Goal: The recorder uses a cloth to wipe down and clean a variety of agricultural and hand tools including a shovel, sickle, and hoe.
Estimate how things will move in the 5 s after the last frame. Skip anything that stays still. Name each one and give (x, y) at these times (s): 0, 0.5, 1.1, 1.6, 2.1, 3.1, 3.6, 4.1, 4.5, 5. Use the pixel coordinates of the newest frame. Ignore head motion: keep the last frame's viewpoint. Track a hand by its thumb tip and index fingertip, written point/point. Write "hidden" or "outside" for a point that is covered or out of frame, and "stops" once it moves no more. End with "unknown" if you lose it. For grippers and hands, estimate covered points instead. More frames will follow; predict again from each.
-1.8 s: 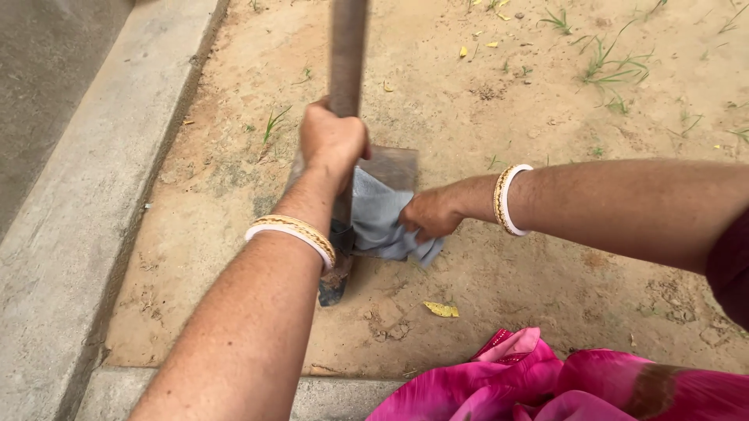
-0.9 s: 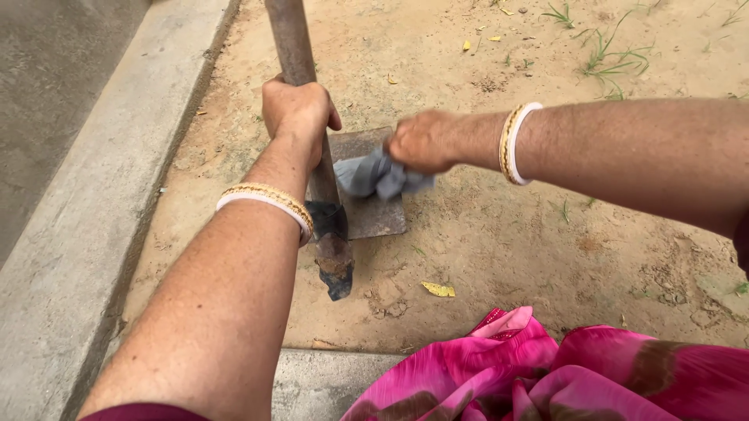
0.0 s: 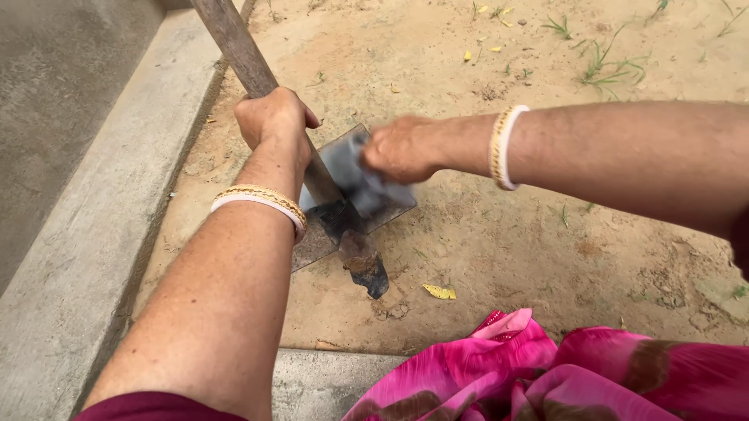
wooden-handled hoe with square blade: (264, 89) (266, 88) (253, 94) (262, 97) (282, 108) (268, 106) (264, 106) (267, 107) (272, 105) (265, 94)
grey-blue cloth: (360, 178) (347, 151) (325, 160) (333, 133) (343, 137) (422, 176) (376, 170) (370, 169) (365, 170) (402, 188)
left hand: (294, 111)/(279, 101) (292, 115)/(281, 108) (275, 108)/(274, 109) (292, 119)/(277, 114) (310, 132)/(295, 132) (303, 137)/(285, 126) (296, 134)/(279, 123) (300, 136)/(283, 127) (303, 131)/(289, 124) (288, 104)/(302, 107)
right hand: (382, 174)/(385, 173) (376, 145)/(369, 143) (335, 174)/(332, 159) (337, 109)/(353, 99) (331, 102)/(339, 105) (408, 147)/(429, 140) (374, 102)/(376, 99) (341, 125)/(356, 115) (360, 137)/(348, 130) (341, 222)/(353, 169)

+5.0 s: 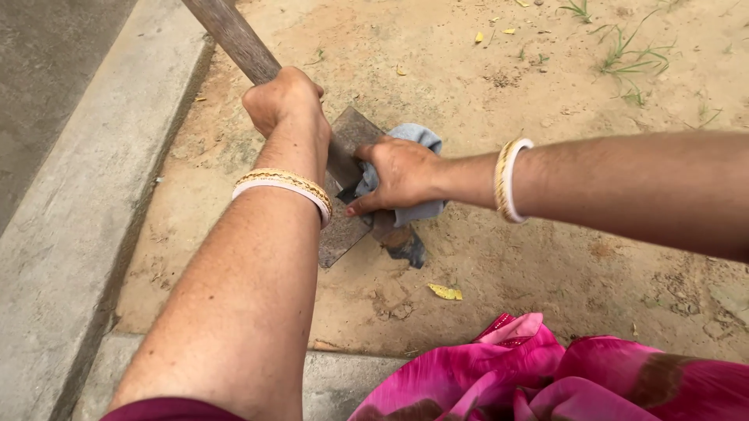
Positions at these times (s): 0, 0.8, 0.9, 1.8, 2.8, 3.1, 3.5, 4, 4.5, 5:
wooden-handled hoe with square blade: (266, 72) (306, 87) (296, 101) (308, 85) (307, 93) (310, 93) (318, 99) (332, 102) (340, 81) (349, 92)
grey-blue cloth: (410, 175) (401, 174) (396, 188) (393, 160) (380, 155) (347, 192) (369, 162) (351, 182) (370, 188) (336, 229)
left hand: (290, 84)/(305, 87) (345, 96)/(333, 97) (331, 110)/(324, 108) (338, 91)/(331, 102) (335, 116)/(318, 124) (334, 115)/(315, 119) (338, 126)/(315, 120) (349, 130)/(331, 125) (355, 111)/(334, 106) (361, 122)/(334, 109)
right hand: (346, 210)/(358, 155) (357, 168)/(373, 148) (357, 185)/(366, 154) (438, 159)/(419, 142) (413, 168)/(399, 163) (350, 222)/(322, 195) (374, 172)/(366, 144) (368, 199)/(348, 193) (312, 194)/(317, 167) (313, 194)/(302, 185)

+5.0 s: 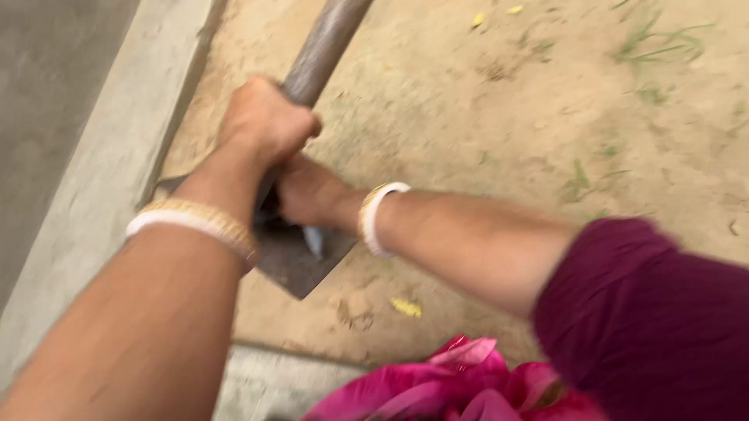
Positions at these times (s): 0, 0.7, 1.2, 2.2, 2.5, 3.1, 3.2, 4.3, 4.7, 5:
wooden-handled hoe with square blade: (300, 92) (279, 102) (255, 103) (216, 100) (211, 101) (218, 97) (210, 99) (220, 93) stops
grey-blue cloth: (309, 229) (352, 183) (385, 184) (353, 186) (313, 216) (304, 209) (305, 198) (289, 190) (317, 194) (301, 203)
left hand: (313, 125)/(288, 110) (300, 128)/(278, 127) (287, 113)/(273, 138) (238, 74)/(248, 116) (228, 77)/(246, 114) (232, 73)/(249, 110) (225, 75)/(246, 110) (235, 72)/(252, 109) stops
right hand: (282, 195)/(273, 185) (338, 182)/(331, 147) (384, 196)/(369, 172) (343, 184)/(311, 152) (287, 191)/(276, 145) (303, 197)/(269, 153) (324, 197)/(288, 179) (322, 207)/(280, 194) (363, 222)/(324, 228) (338, 224)/(297, 223)

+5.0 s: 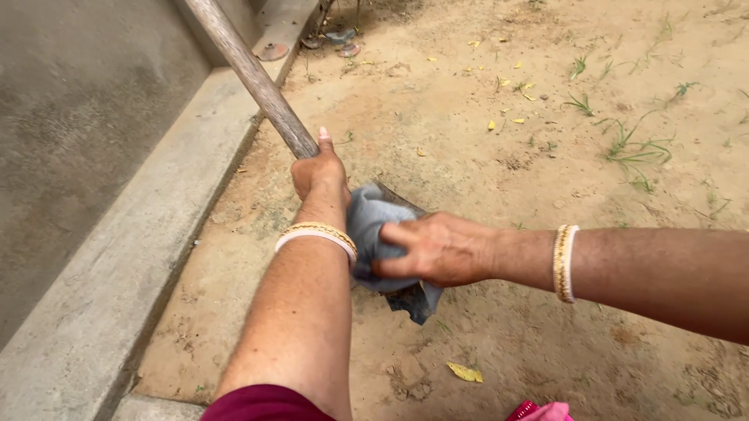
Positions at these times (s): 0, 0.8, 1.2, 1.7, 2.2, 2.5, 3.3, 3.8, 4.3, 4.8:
wooden-handled hoe with square blade: (305, 149) (316, 150) (341, 140) (365, 144) (370, 150) (366, 152) (303, 154) (314, 155) (320, 166) (320, 164)
grey-blue cloth: (384, 240) (420, 215) (398, 229) (407, 246) (466, 230) (415, 235) (442, 227) (384, 249) (406, 248) (406, 320)
left hand: (326, 133)/(327, 164) (337, 140)/(334, 168) (366, 137)/(359, 164) (392, 145)/(375, 168) (395, 158)/(379, 177) (388, 163)/(370, 179) (329, 151)/(321, 171) (341, 154)/(327, 174) (344, 176)/(333, 190) (332, 184)/(311, 185)
right hand: (415, 261)/(379, 258) (456, 251)/(419, 213) (426, 242)/(383, 237) (399, 245)/(386, 207) (480, 244)/(463, 219) (429, 239)/(395, 214) (436, 239)/(433, 223) (395, 262)/(376, 259) (408, 222)/(386, 216) (405, 302)/(378, 286)

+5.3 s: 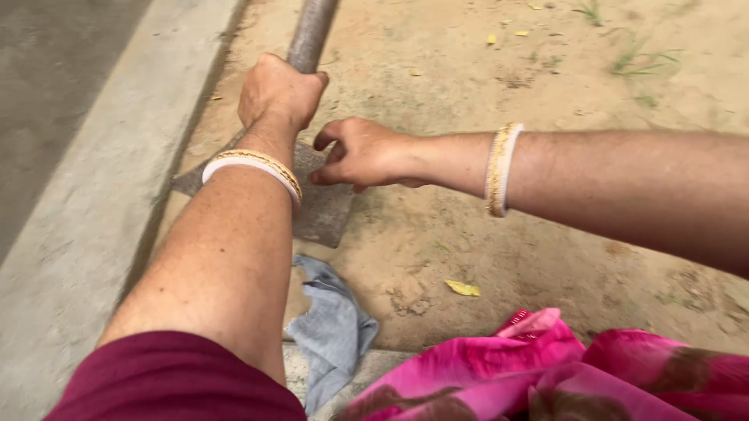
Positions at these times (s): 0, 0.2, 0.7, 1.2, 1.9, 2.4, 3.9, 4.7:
wooden-handled hoe with square blade: (302, 62) (303, 60) (313, 26) (341, 28) outside outside outside outside
left hand: (323, 81)/(295, 86) (330, 65)/(313, 88) (345, 9)/(330, 54) outside/(331, 19) outside outside outside outside
right hand: (314, 182)/(317, 151) (297, 184)/(308, 134) (321, 126)/(342, 102) (327, 108)/(341, 98) outside/(315, 2) outside outside outside

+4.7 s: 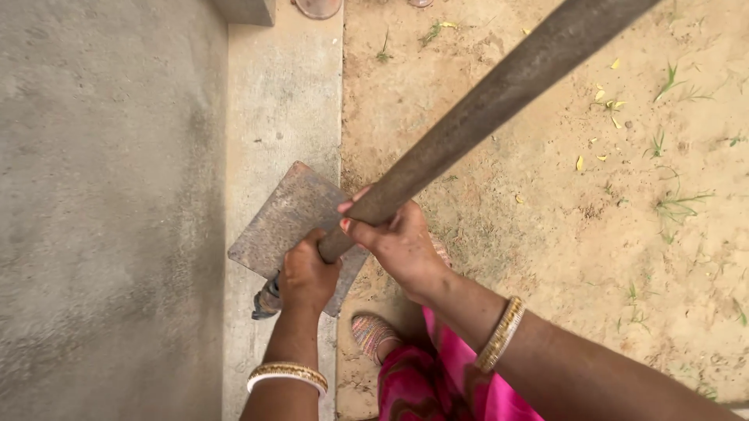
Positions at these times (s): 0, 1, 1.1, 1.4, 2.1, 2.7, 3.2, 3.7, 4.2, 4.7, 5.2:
wooden-handled hoe with square blade: (360, 219) (268, 108) (269, 105) (279, 112) (285, 119) (257, 94) (222, 112) (245, 112) (374, 180) (374, 180) hidden
left hand: (341, 260)/(333, 237) (286, 199)/(259, 201) (287, 200)/(260, 200) (297, 206)/(270, 204) (297, 210)/(267, 206) (275, 171)/(244, 172) (245, 143)/(215, 145) (274, 142)/(237, 156) (449, 189)/(455, 180) (682, 284)/(684, 283) outside
right hand: (345, 226)/(347, 213) (253, 89)/(250, 72) (257, 90)/(253, 75) (264, 101)/(256, 86) (275, 107)/(266, 95) (247, 84)/(234, 66) (237, 92)/(231, 45) (287, 119)/(284, 91) (486, 199)/(462, 182) outside/(710, 291) outside

